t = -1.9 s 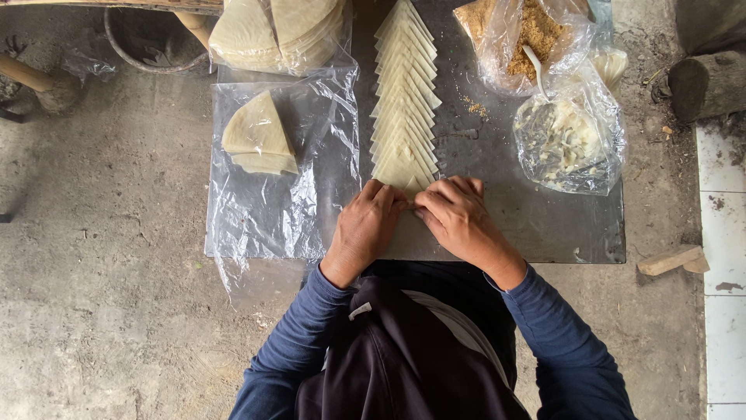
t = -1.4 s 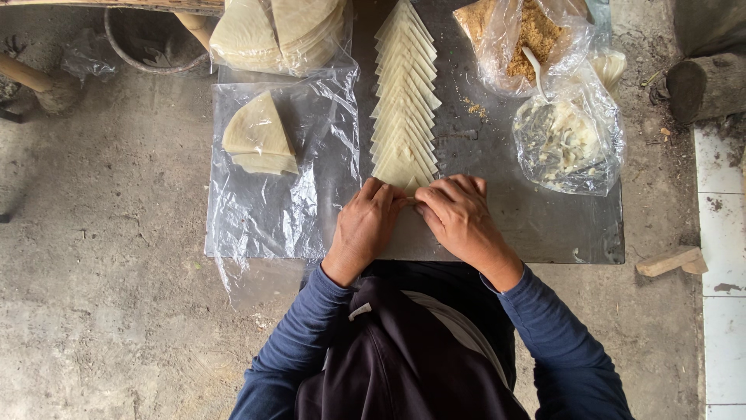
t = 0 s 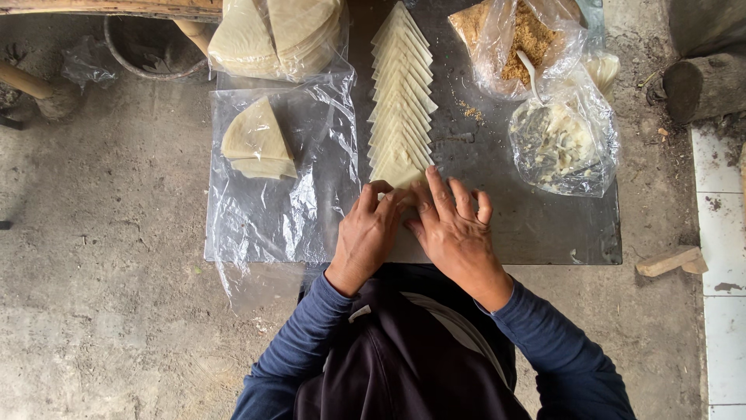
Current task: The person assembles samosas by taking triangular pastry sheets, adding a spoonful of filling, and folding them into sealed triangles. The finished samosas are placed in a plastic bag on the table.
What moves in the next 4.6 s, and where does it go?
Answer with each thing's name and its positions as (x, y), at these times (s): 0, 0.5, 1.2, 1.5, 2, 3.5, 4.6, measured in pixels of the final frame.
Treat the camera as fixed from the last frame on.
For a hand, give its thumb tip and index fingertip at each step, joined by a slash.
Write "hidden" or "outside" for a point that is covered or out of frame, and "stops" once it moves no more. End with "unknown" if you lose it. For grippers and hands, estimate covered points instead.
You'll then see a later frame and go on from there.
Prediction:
triangular pastry sheet: (406, 196) (406, 196) (406, 197) (408, 300) hidden hidden hidden
triangular pastry sheet: (400, 170) (400, 170) (400, 170) (400, 170) (400, 170) (412, 147) (433, 187)
left hand: (400, 209)/(402, 191) (397, 203)/(400, 188) (390, 200)/(396, 184) (388, 202)/(393, 183) (390, 203)/(388, 182) (389, 186)/(385, 173) (406, 202)/(398, 190)
right hand: (411, 223)/(418, 186) (420, 217)/(418, 193) (414, 206)/(418, 191) (415, 307)/(414, 294) (414, 237)/(418, 212) (429, 140)/(423, 133) (471, 178)/(473, 162)

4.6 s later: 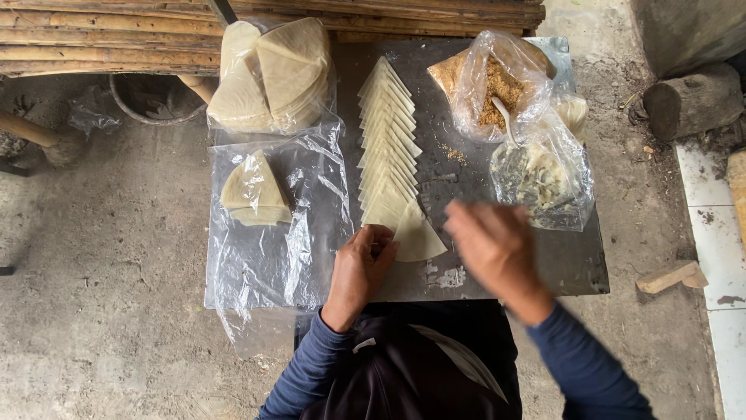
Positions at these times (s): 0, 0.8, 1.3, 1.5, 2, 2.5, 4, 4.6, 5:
white plastic spoon: (506, 117) (522, 113) (500, 150) (451, 218) (425, 239) (431, 246) (499, 120) stops
left hand: (395, 246)/(387, 234) (395, 247)/(387, 237) (395, 248)/(386, 237) (392, 248)/(384, 238) (385, 248)/(382, 238) (386, 248)/(383, 239) (402, 253)/(396, 243) (404, 256)/(403, 245) (401, 259)/(406, 243)
right hand: (456, 221)/(456, 206) (541, 117)/(532, 117) (532, 168)/(521, 164) (484, 221)/(474, 217) (453, 247)/(446, 235) (461, 259)/(450, 248) (442, 255)/(444, 243) (421, 256)/(418, 242) (422, 261)/(416, 245)

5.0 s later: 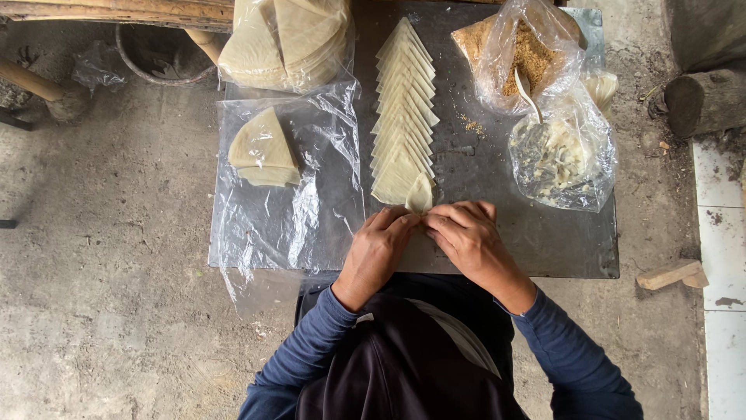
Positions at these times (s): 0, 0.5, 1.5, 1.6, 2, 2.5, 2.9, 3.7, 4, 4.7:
left hand: (409, 231)/(416, 215) (412, 234)/(417, 215) (411, 234)/(416, 220) (411, 233)/(418, 219) (416, 227)/(413, 217) (413, 237)/(413, 226) (416, 230)/(409, 225) (415, 223)/(410, 215) (417, 225)/(415, 217) (416, 215)/(410, 209)

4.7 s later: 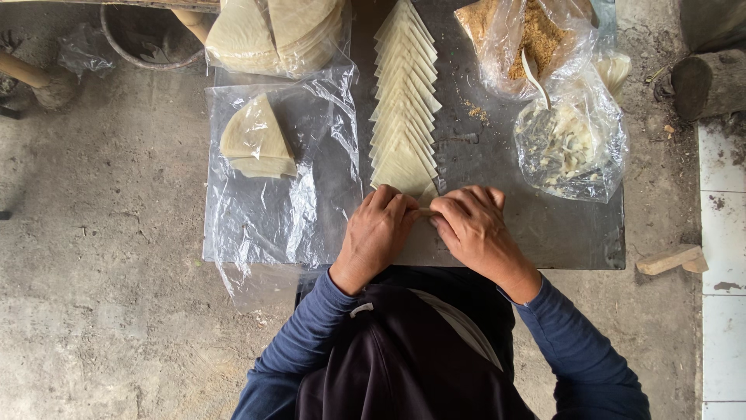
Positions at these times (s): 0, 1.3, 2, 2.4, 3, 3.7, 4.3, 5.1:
triangular pastry sheet: (424, 209) (421, 210) (421, 200) (420, 201) (434, 272) hidden hidden hidden
triangular pastry sheet: (402, 169) (402, 169) (402, 169) (402, 169) (402, 169) (402, 169) (400, 170) (477, 132)
left hand: (417, 211)/(411, 204) (403, 224)/(413, 198) (405, 212)/(411, 185) (411, 208)/(410, 194) (406, 220)/(398, 195) (378, 186)/(368, 182) (365, 187)/(369, 173) (374, 187)/(371, 176)
right hand: (433, 220)/(432, 206) (423, 234)/(433, 202) (438, 218)/(429, 195) (431, 210)/(431, 195) (434, 281)/(435, 264) (403, 298)/(397, 284) (410, 195)/(402, 188) (485, 127)/(487, 130)

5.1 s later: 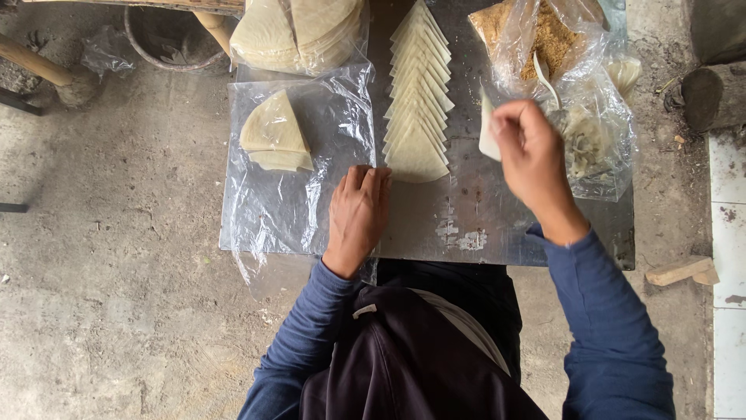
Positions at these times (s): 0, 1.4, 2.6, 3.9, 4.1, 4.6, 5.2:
triangular pastry sheet: (488, 128) (442, 210) stops
white plastic spoon: (542, 78) (568, 63) (587, 82) (459, 210) (464, 209) (480, 204) (557, 67)
left hand: (386, 181)/(384, 171) (421, 215)/(412, 202) stops
right hand: (496, 125)/(498, 128) (592, 74)/(586, 72) (615, 96)/(605, 90) (485, 221)/(485, 211) (488, 220)/(488, 212) (513, 204)/(507, 201) (566, 86)/(578, 56)

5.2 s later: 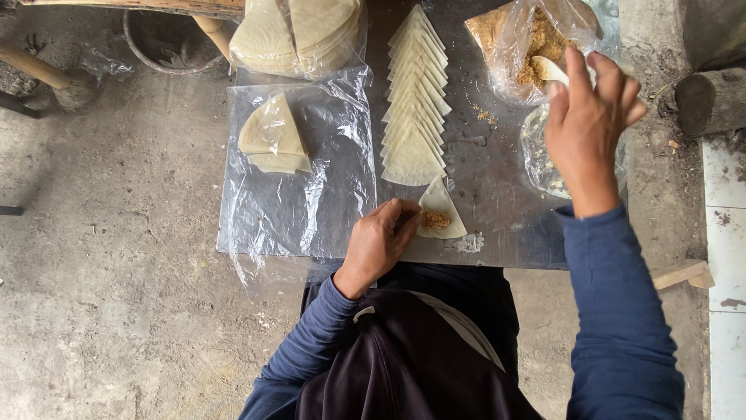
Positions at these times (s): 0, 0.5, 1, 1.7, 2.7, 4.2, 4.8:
left hand: (417, 216)/(413, 209) (420, 224)/(419, 217) (423, 227)/(424, 218) (424, 230)/(429, 216) (427, 236)/(431, 218) (423, 212)/(422, 199) (423, 224)/(422, 212)
right hand: (561, 91)/(573, 62) (469, 238)/(464, 226) (455, 226)/(452, 217) (441, 235)/(440, 223) (442, 241)/(440, 224) (439, 220)/(440, 213) (435, 229)/(432, 216)

